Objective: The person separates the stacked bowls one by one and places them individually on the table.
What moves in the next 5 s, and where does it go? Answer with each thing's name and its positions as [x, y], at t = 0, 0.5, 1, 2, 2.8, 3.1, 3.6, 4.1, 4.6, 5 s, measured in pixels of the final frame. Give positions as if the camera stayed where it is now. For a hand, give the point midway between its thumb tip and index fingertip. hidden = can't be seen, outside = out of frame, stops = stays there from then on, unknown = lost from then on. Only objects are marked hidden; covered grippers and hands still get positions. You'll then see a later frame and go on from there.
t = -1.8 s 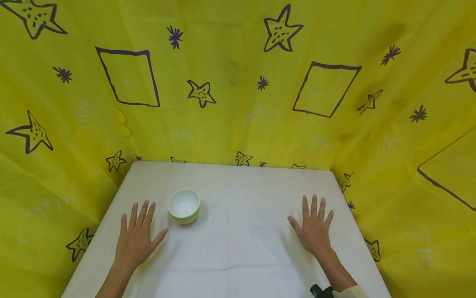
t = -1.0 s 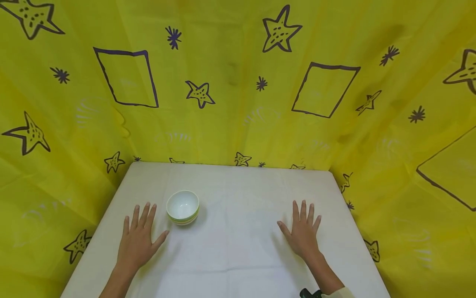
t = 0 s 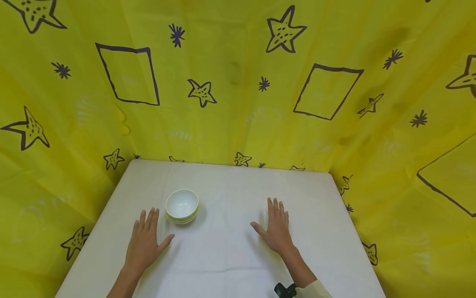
left hand: [167, 224] [170, 222] [169, 221] [176, 217] [178, 216] [180, 215] stops
right hand: [264, 212] [260, 211] [253, 207] [236, 200] [230, 197] [226, 195] [219, 194] [211, 194] [203, 195] [197, 198]

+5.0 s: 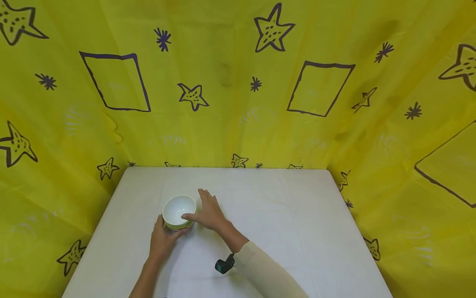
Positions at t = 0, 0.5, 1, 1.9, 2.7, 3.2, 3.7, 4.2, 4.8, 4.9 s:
white bowl: [179, 210] [179, 210] [178, 209] [177, 209] [177, 210] [177, 209] [177, 209] [176, 207] [179, 200] [180, 200]
right hand: [194, 203] [186, 206] [183, 209] [184, 210] [182, 212] [182, 213] [181, 213] [180, 210] [184, 203] [184, 202]

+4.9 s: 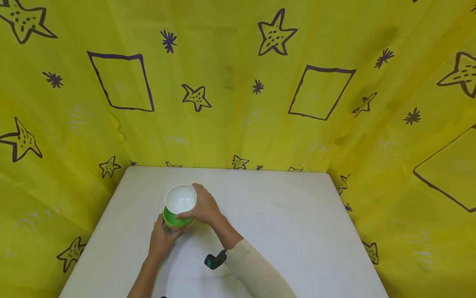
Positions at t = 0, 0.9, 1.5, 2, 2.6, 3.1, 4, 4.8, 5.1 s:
white bowl: [181, 199] [195, 196] [204, 197] [209, 202] [211, 207] [211, 210] stops
right hand: [185, 202] [199, 197] [208, 198] [213, 203] [216, 209] [216, 212] [217, 213] [211, 206] [204, 202]

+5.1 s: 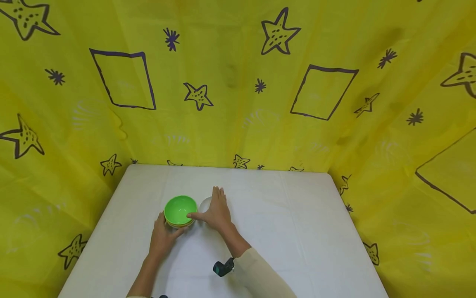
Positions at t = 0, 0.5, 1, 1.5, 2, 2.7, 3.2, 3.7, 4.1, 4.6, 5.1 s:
right hand: [205, 201] [196, 203] [192, 207] [190, 210] [187, 213] [185, 214] [186, 213] [186, 212] [186, 212] [187, 210] [189, 209]

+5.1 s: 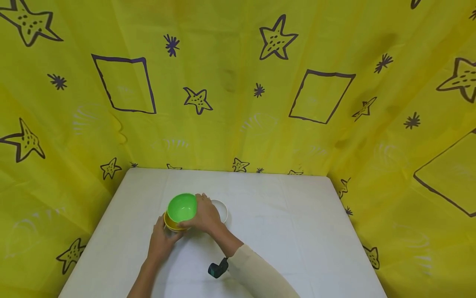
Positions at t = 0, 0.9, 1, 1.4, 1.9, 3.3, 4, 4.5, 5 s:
green bowl: [182, 208] [198, 204] [200, 204] [206, 204] [216, 201] [239, 202] [241, 209] stops
right hand: [189, 212] [203, 208] [206, 208] [211, 208] [221, 205] [244, 207] [246, 213] stops

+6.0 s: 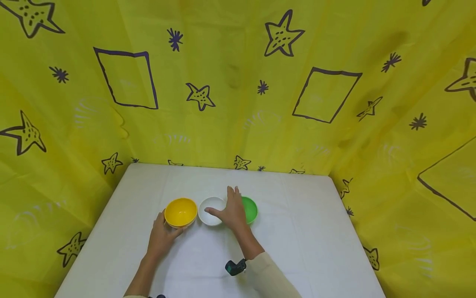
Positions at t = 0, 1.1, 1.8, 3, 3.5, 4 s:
right hand: [221, 198] [189, 207] [187, 212] [186, 211] [185, 207] [187, 203]

